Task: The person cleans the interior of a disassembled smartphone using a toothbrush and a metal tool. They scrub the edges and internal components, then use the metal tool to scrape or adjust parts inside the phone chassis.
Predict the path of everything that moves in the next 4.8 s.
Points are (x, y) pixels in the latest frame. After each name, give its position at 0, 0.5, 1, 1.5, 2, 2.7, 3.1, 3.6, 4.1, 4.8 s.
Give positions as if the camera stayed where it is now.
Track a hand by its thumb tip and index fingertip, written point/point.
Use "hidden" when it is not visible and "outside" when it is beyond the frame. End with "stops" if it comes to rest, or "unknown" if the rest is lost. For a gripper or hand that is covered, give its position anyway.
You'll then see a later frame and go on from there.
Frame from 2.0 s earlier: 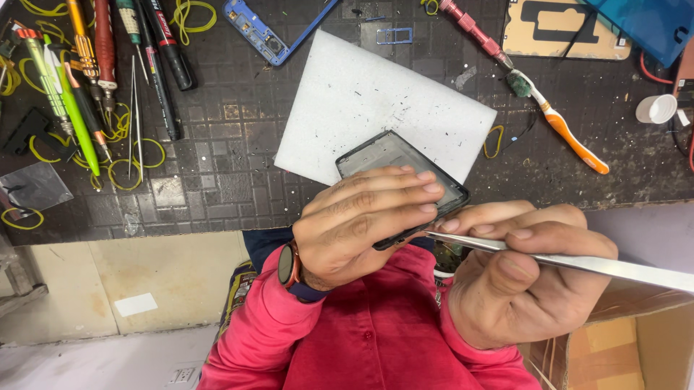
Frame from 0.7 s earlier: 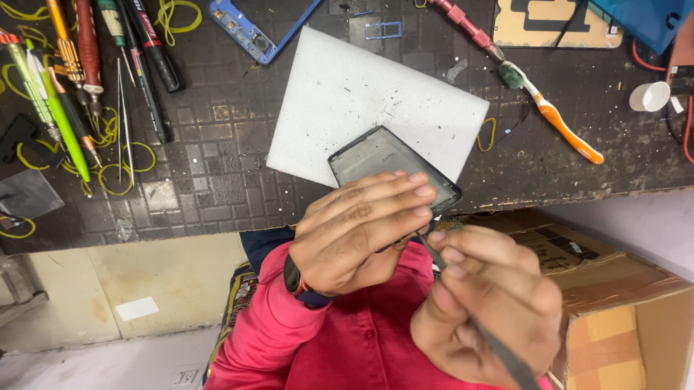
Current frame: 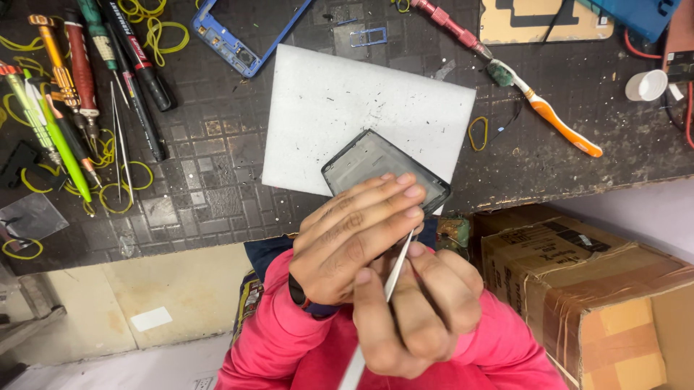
black disassembled smartphone chassis: (386, 184) (384, 188) (377, 193) (376, 194) (375, 191) (379, 187) (379, 187) (375, 188) (371, 190) (345, 167)
long silver metal tweezers: (377, 320) (373, 320) (546, 258) (540, 255) (535, 285) (391, 319) (367, 314) (365, 315) (540, 282) (524, 176)
white foam sheet: (367, 124) (369, 134) (359, 137) stops
left hand: (409, 244)/(410, 209) (394, 234)/(404, 206) (405, 216)/(397, 206) (404, 217)/(397, 206) (400, 216)/(398, 205) (403, 231)/(401, 207) (402, 233)/(405, 207) (396, 233)/(402, 202) (389, 211)/(384, 199) (337, 159)/(316, 129)
right hand: (372, 273)/(366, 275) (363, 263)/(358, 293) (479, 264)/(491, 239) (464, 256)/(484, 231) (441, 252)/(478, 234) (383, 255)/(370, 263) (370, 267)/(351, 272) (364, 269)/(351, 276) (475, 278)/(482, 234) (478, 184)/(483, 165)

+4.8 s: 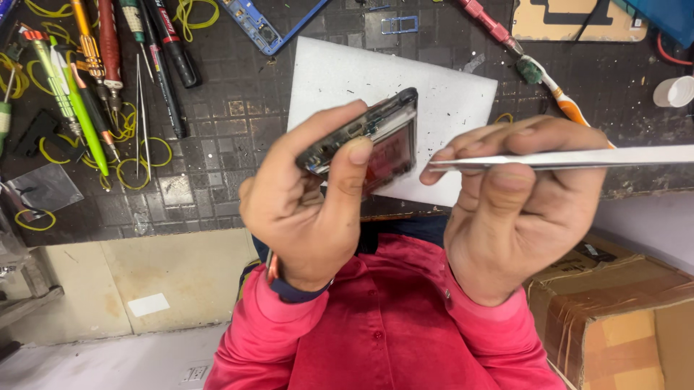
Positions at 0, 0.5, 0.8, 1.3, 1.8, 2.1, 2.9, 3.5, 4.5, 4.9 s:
black disassembled smartphone chassis: (369, 146) (403, 199) (423, 239) (423, 239) (423, 236) (418, 233) (413, 227) (425, 169) stops
long silver metal tweezers: (564, 160) (582, 205) (581, 236) (576, 243) (570, 257) (555, 283) (503, 291) (605, 269) (464, 286) (504, 298)
left hand: (362, 137)/(341, 105) (398, 173)/(380, 127) (429, 214)/(403, 156) (421, 228)/(405, 171) (427, 215)/(414, 168) (423, 213)/(406, 167) (415, 221)/(400, 174) (451, 194)/(467, 182) (469, 202)/(458, 184) (454, 191)/(448, 192)
right hand: (515, 167)/(517, 150) (550, 208)/(564, 184) (544, 236)/(583, 209) (513, 220)/(555, 212) (501, 221)/(545, 207) (501, 253)/(544, 242) (447, 251)/(517, 252) (577, 270)/(594, 231) (444, 236)/(456, 233) (484, 251)/(489, 259)

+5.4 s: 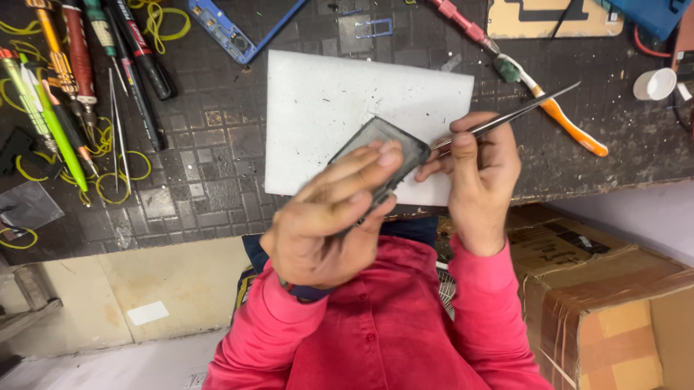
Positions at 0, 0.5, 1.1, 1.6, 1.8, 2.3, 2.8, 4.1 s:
black disassembled smartphone chassis: (376, 168) (385, 163) (398, 169) (398, 182) (400, 182) (400, 183) stops
long silver metal tweezers: (504, 119) (491, 93) (514, 119) (573, 223) (569, 207) (562, 213) (554, 262) (556, 256)
white foam sheet: (368, 130) (360, 150) stops
left hand: (392, 198)/(359, 190) (393, 175)/(373, 143) (404, 175)/(397, 144) (413, 207)/(408, 165) (410, 200)/(410, 165) (409, 200)/(407, 166) (419, 207)/(411, 172) (423, 212)/(434, 189)
right hand: (459, 130)/(455, 130) (457, 121)/(444, 121) (460, 130)/(459, 112) (518, 247)/(517, 202) (514, 225)/(511, 193) (501, 232)/(510, 193) (465, 243)/(502, 215) (479, 241)/(496, 226)

